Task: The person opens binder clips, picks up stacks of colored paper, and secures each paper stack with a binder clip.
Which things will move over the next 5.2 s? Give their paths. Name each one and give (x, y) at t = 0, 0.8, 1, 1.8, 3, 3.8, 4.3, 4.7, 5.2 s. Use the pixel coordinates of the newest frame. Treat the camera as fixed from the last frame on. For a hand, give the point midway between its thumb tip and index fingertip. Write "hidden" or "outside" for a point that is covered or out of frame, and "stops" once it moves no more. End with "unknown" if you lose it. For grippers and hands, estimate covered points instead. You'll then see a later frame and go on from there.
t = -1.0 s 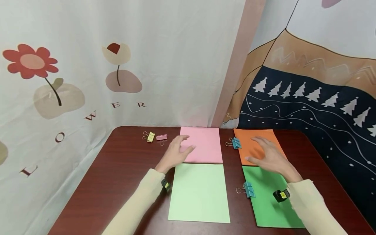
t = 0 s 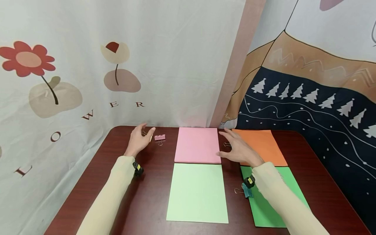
yellow binder clip: hidden (150, 138) (150, 137) (150, 135) (150, 138) (149, 144) (155, 144) (162, 143) (168, 140)
pink paper stack: (198, 145) (198, 145) (198, 145) (198, 145) (197, 145) (197, 144) (197, 144) (199, 141) (203, 138)
left hand: (144, 126) (142, 132) (141, 133) (141, 131) (141, 137) (140, 141) (146, 141) (152, 140) (160, 138)
right hand: (214, 143) (202, 145) (201, 147) (202, 146) (206, 144) (207, 143) (207, 140) (208, 138) (215, 136)

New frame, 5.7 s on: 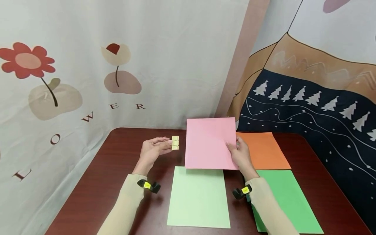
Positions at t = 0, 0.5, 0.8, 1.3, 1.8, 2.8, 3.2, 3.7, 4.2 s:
yellow binder clip: (175, 143) (179, 145) (181, 147) (182, 149) (183, 149) (184, 146) (183, 142) stops
pink paper stack: (211, 144) (215, 145) (216, 146) (213, 147) (211, 148) (208, 148) (206, 145) (202, 144) (200, 146)
left hand: (165, 141) (170, 143) (171, 145) (173, 147) (173, 147) (174, 145) (173, 140) stops
right hand: (223, 141) (227, 143) (228, 144) (226, 144) (223, 145) (221, 145) (219, 143) (214, 141) (212, 142)

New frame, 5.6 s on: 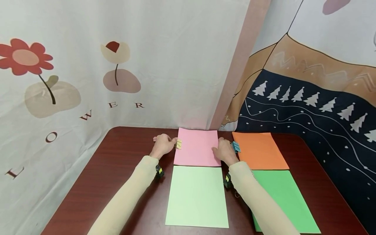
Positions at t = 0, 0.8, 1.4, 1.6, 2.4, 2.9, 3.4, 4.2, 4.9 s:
pink binder clip: (159, 139) (159, 139) (159, 139) (159, 139) (161, 141) (160, 145) (158, 148) (156, 149) (153, 149)
left hand: (170, 143) (167, 136) (153, 136) (155, 139) (154, 143) (150, 146) (151, 144) (147, 146) (145, 144)
right hand: (211, 146) (210, 151) (209, 166) (208, 171) (209, 181) stops

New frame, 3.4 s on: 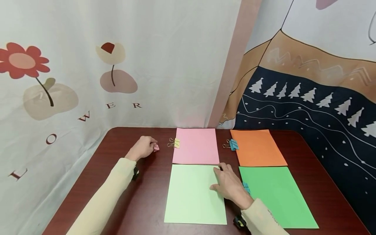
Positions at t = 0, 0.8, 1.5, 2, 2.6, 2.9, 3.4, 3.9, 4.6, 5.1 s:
pink binder clip: (156, 148) (154, 148) (151, 149) (154, 151) (156, 149) (158, 148) (162, 149) (167, 151) (171, 150) (175, 152)
light green paper stack: (196, 193) (196, 193) (195, 194) (196, 195) (197, 193) (199, 192) (198, 189) (203, 174) (207, 159) (208, 157)
left hand: (150, 143) (145, 145) (144, 144) (146, 149) (147, 147) (150, 146) (154, 148) (157, 150) (162, 149) (165, 151)
right hand: (207, 179) (208, 178) (208, 178) (209, 180) (210, 180) (211, 176) (208, 171) (214, 161) (220, 148) (221, 147)

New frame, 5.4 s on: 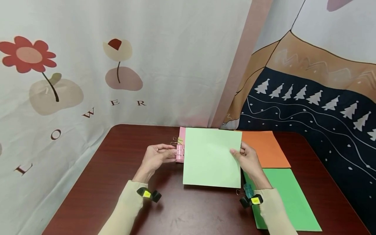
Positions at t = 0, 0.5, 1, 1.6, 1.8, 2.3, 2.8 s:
pink binder clip: (180, 152) (181, 153) (181, 154) (179, 160) (178, 164) (177, 174) (176, 182)
light green paper stack: (213, 157) (211, 158) (208, 160) (204, 167) (203, 170) (201, 182) (200, 191)
left hand: (170, 151) (171, 152) (173, 153) (169, 159) (168, 163) (167, 173) (165, 181)
right hand: (225, 147) (224, 148) (221, 150) (217, 155) (216, 159) (215, 172) (216, 180)

